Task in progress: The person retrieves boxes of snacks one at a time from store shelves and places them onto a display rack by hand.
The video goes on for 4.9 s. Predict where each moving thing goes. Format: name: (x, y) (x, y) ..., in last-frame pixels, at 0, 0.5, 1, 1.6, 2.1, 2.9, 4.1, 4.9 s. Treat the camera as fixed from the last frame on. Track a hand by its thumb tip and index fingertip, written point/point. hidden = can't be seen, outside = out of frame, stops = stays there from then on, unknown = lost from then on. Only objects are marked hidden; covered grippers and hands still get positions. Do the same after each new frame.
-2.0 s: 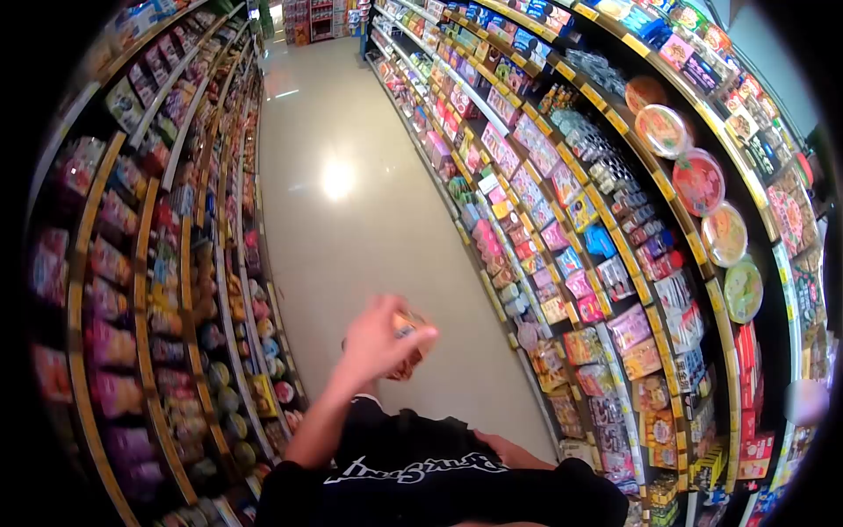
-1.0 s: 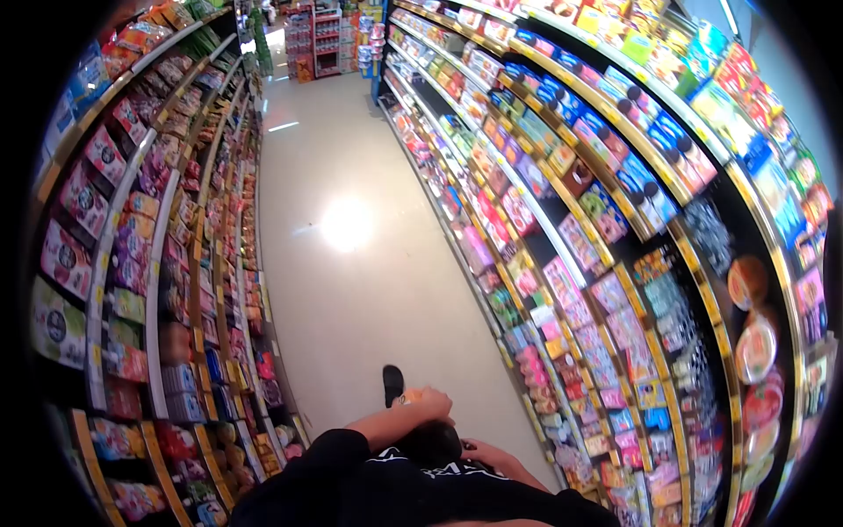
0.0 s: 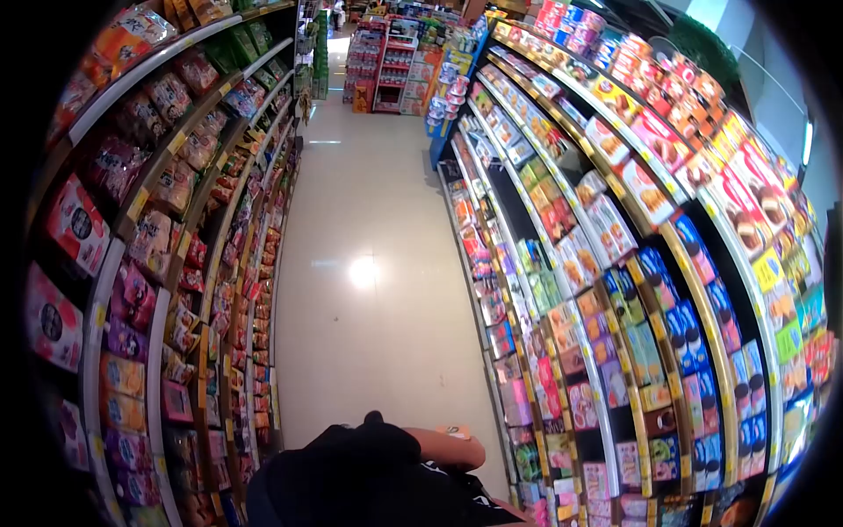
orange Q cake box: (456, 432) (408, 333) (379, 229) (388, 175) (370, 138) (379, 94) (389, 41) (406, 38)
left hand: (455, 468)/(459, 459) (416, 365)/(421, 363) (383, 242)/(392, 249) (380, 184)/(384, 190) (368, 142)/(372, 146) (381, 94)/(385, 98) (385, 36)/(384, 39) (403, 36)/(402, 37)
right hand: (486, 510)/(475, 502) (441, 389)/(444, 396) (410, 266)/(410, 274) (387, 177)/(387, 186) (384, 134)/(379, 143) (384, 116)/(384, 119) (388, 40)/(390, 42) (408, 38)/(409, 40)

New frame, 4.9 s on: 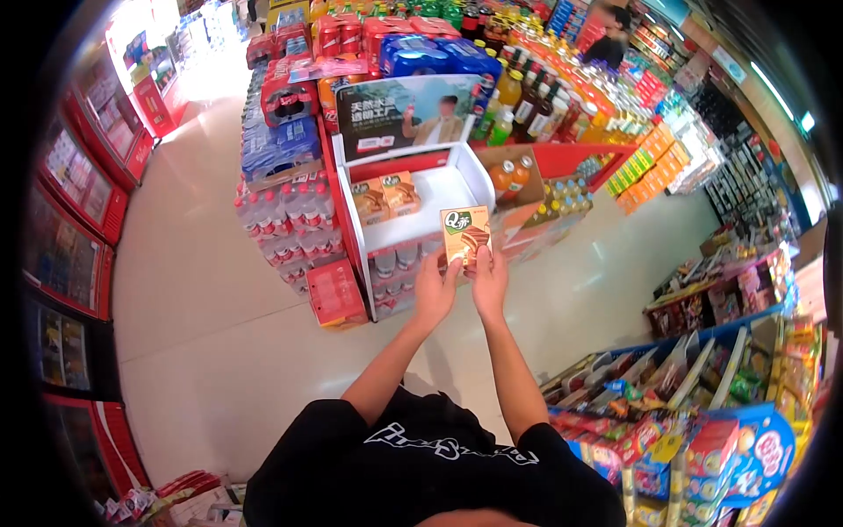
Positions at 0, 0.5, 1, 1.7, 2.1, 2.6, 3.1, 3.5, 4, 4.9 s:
orange Q cake box: (465, 238) (432, 184) stops
left hand: (459, 264)/(446, 250) (426, 201)/(421, 194) (420, 203)/(422, 194) (384, 248)/(389, 231) (356, 315)/(362, 286) (505, 525)/(536, 497) outside outside outside outside
right hand: (483, 250)/(482, 245) (445, 185)/(444, 194) (434, 187)/(435, 197) (433, 259)/(460, 251) (479, 372)/(523, 366) outside outside outside outside unknown

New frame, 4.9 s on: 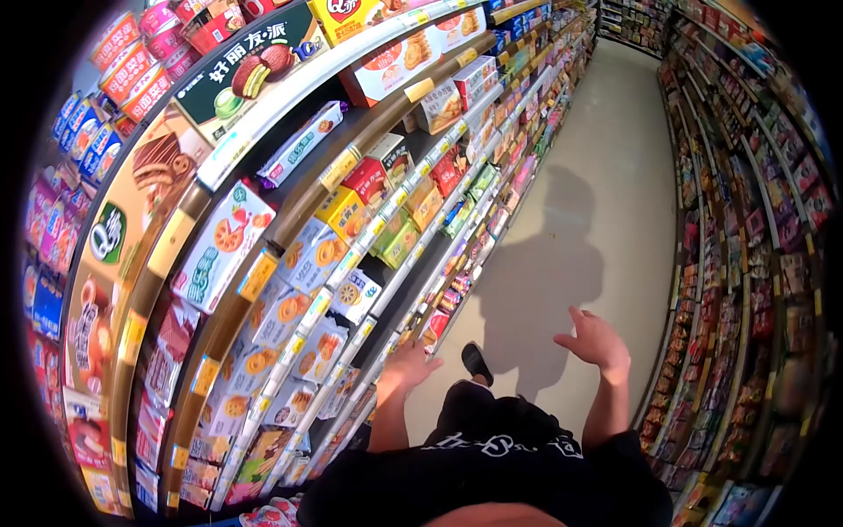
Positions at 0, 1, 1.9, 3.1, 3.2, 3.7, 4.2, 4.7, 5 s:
dark green and cream Orion pie box: hidden (393, 129) (479, 329) outside outside outside hidden hidden hidden
left hand: (442, 360)/(422, 343) (410, 156)/(382, 151) (508, 315)/(458, 344) outside outside outside unknown
right hand: (560, 338)/(575, 309) (410, 153)/(391, 130) (497, 309)/(432, 313) outside outside outside unknown

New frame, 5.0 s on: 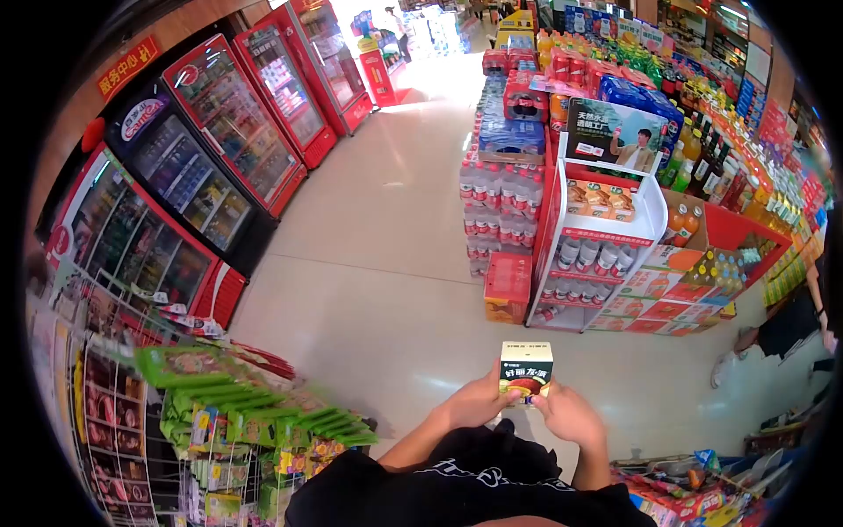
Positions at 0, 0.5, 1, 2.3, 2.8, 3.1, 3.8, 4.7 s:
dark green and cream Orion pie box: (526, 372) (576, 240) (590, 191) (586, 201) hidden hidden hidden hidden
left hand: (519, 392)/(506, 357) (571, 265)/(552, 266) (589, 220)/(578, 230) (550, 293)/(543, 298) (506, 519)/outside outside outside unknown
right hand: (535, 399)/(547, 384) (585, 266)/(589, 267) (603, 207)/(605, 218) (548, 241)/(551, 233) (518, 509)/(491, 507) outside outside unknown

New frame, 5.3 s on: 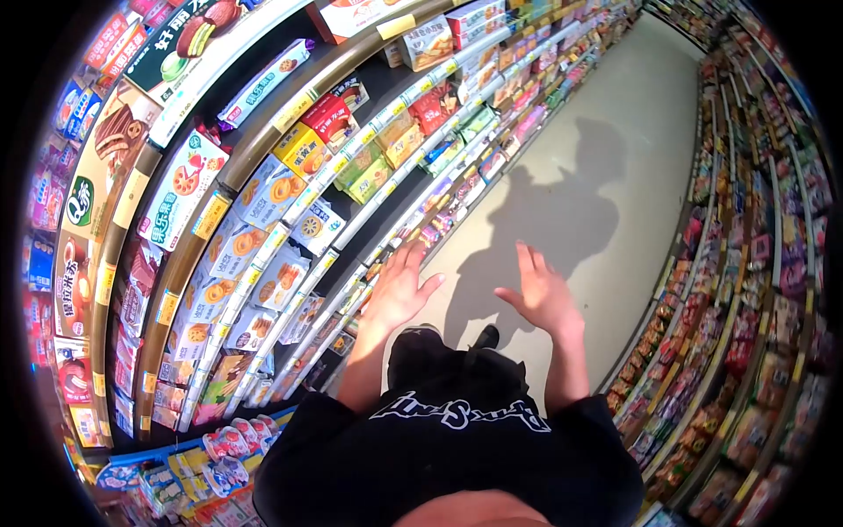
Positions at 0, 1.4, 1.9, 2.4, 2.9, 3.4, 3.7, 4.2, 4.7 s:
dark green and cream Orion pie box: hidden hidden hidden (387, 66) (387, 232) (381, 510) outside outside outside
left hand: (437, 278)/(417, 244) (344, 63)/(333, 63) (356, 80)/(344, 76) (390, 84)/(370, 66) (417, 230)/(357, 271) (384, 514)/(390, 506) outside outside outside
right hand: (500, 294)/(521, 248) (343, 76)/(337, 70) (348, 92)/(339, 86) (395, 75)/(378, 57) (411, 201)/(368, 179) (368, 508)/(339, 502) outside outside outside

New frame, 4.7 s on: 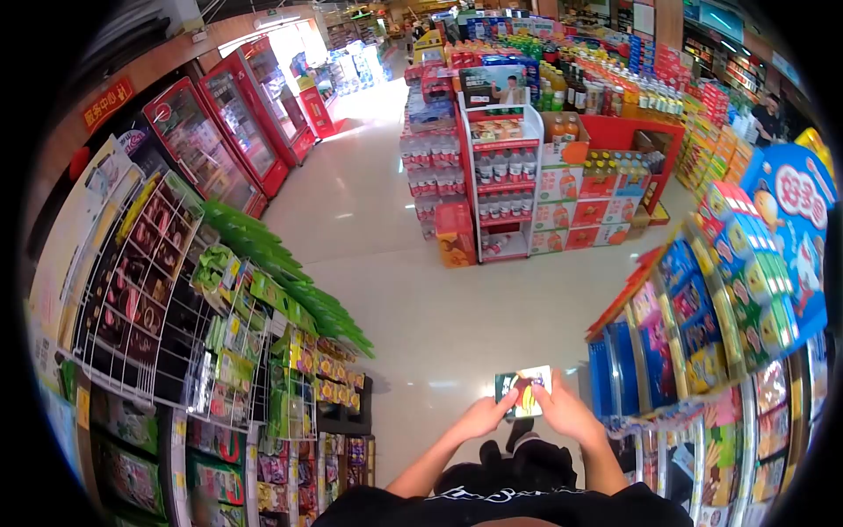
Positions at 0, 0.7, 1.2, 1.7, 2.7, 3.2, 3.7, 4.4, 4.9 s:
dark green and cream Orion pie box: (523, 393) (462, 208) (478, 158) (492, 113) (523, 111) (523, 109) (520, 110) (525, 113) (526, 116)
left hand: (516, 390)/(507, 417) (458, 207)/(462, 235) (474, 168)/(469, 166) (484, 118)/(480, 116) (523, 118)/(520, 115) (521, 116)/(520, 115) (519, 111)/(512, 111) (524, 107)/(519, 110) (524, 111)/(518, 115)
right hand: (537, 388)/(556, 374) (471, 194)/(480, 190) (484, 158)/(489, 149) (491, 121)/(504, 112) (522, 117)/(528, 110) stops

